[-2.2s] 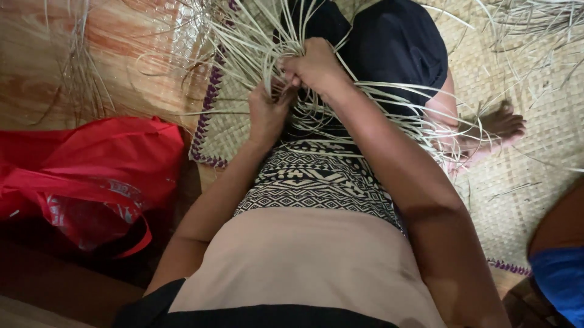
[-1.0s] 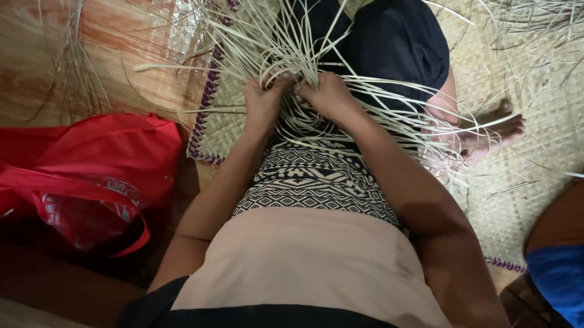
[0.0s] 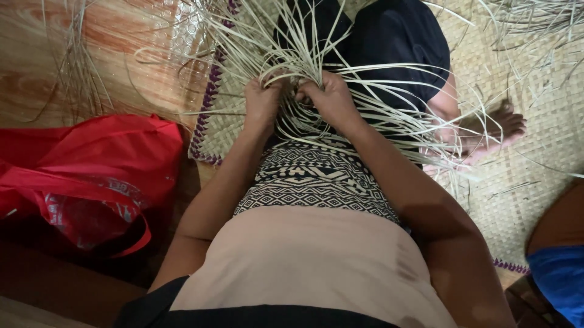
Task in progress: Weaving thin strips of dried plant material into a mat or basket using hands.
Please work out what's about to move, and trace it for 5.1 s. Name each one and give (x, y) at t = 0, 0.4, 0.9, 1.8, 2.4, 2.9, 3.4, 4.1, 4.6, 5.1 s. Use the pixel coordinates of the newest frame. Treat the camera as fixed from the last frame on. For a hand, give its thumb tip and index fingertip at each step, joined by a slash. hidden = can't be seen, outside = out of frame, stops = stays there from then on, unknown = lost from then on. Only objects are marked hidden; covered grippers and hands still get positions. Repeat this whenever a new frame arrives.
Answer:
partly woven bundle of dried strips: (293, 84) (293, 83) (295, 83) (292, 77) (298, 84) (284, 58) (281, 79) (264, 73) (292, 75) (290, 78)
left hand: (287, 76)/(290, 82) (293, 79)/(292, 79) (293, 85)/(290, 87) (296, 83)/(296, 87) (285, 74)/(287, 68) outside outside (262, 79)/(264, 76) (286, 73)/(283, 80) (286, 73)/(285, 75)
right hand: (301, 84)/(299, 96) (304, 85)/(303, 84) (304, 93)/(307, 102) (296, 71)/(297, 71) (292, 139)/(306, 93) (385, 179)/(387, 176) (437, 219)/(445, 178) (277, 55)/(274, 56) (304, 70)/(302, 70) (302, 76)/(304, 75)

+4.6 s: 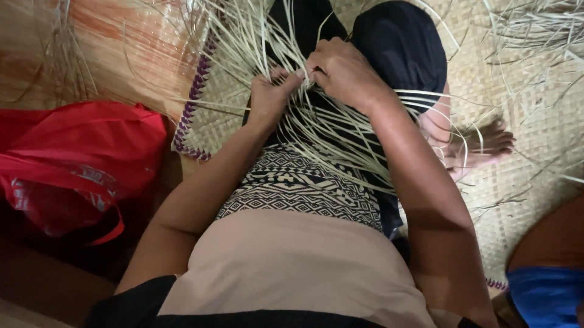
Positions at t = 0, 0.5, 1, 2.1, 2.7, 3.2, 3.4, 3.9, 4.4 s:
partly woven bundle of dried strips: (306, 78) (304, 81) (308, 78) (338, 88) stops
left hand: (299, 75)/(295, 82) (299, 75)/(297, 77) (300, 70)/(293, 80) (288, 82)/(274, 45) (398, 135)/(419, 86) (397, 130)/(416, 96) (399, 128)/(416, 95) (398, 123)/(414, 95) (400, 121)/(414, 95)
right hand: (317, 74)/(315, 74) (315, 80)/(316, 79) (425, 25)/(421, 28) (470, 10)/outside (522, 88)/(524, 83) (548, 61)/(544, 58) (556, 65)/(555, 60) (547, 81)/(548, 79) (526, 68)/(523, 60)

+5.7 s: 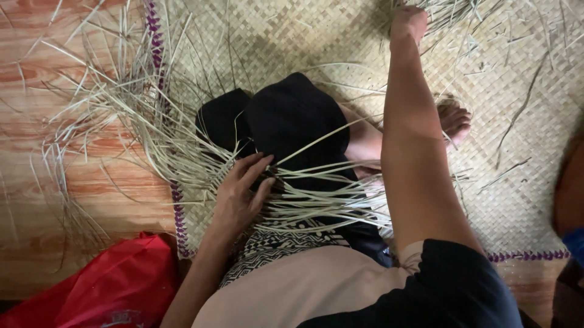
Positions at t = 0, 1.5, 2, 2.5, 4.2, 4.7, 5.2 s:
single long dried strip: hidden (395, 180) (280, 169) (282, 150) hidden hidden outside
left hand: (272, 180)/(269, 156) (364, 209)/(368, 215) (270, 179)/(280, 186) (250, 189)/(259, 192) unknown
right hand: (401, 12)/(399, 13) (443, 147)/(439, 151) (299, 159)/(282, 156) (423, 60)/(413, 48) unknown

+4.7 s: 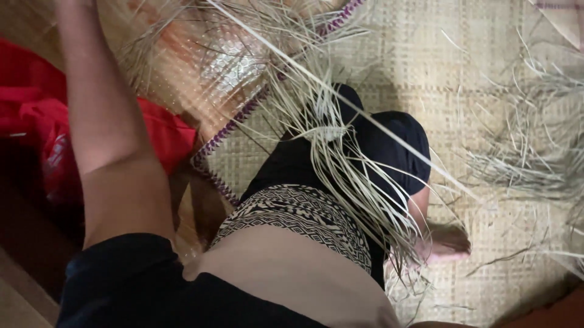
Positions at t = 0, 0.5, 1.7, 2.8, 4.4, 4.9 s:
single long dried strip: hidden (165, 172) hidden hidden (515, 130) (449, 100)

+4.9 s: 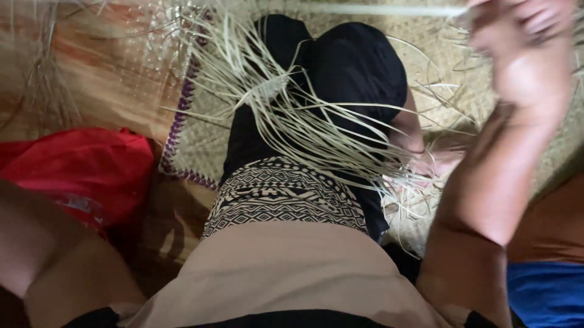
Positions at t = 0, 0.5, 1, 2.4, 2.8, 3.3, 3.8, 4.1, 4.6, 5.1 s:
partly woven bundle of dried strips: (266, 91) (266, 91) (259, 98) (255, 98) (255, 94) (256, 92) (266, 97) (269, 94) (261, 94) (258, 95)
single long dried strip: (365, 10) (246, 90) (248, 91) (245, 92) (247, 92) (248, 90) (264, 93) (263, 90) hidden hidden
right hand: (478, 39)/(495, 20) (277, 74)/(275, 76) (270, 79)/(267, 78) (262, 81)/(258, 82) (263, 83)/(259, 84) (283, 63)/(278, 61) (365, 37)/(365, 37) (374, 4)/(370, 7) (246, 92)/(237, 88) (236, 90)/(231, 84)

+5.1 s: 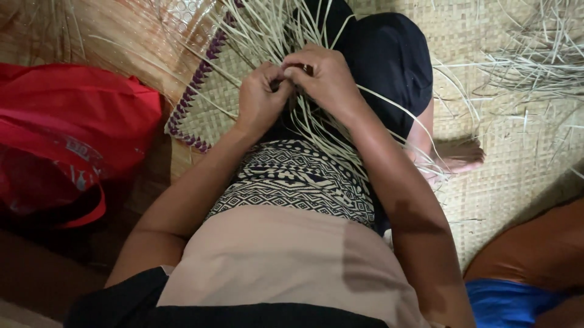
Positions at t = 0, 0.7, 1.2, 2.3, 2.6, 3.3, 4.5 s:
right hand: (290, 73)/(286, 65) (298, 103)/(296, 100) (313, 85)/(313, 81) (306, 93)/(298, 93) (304, 94)/(303, 93) (304, 48)/(299, 33) (300, 86)/(299, 77)

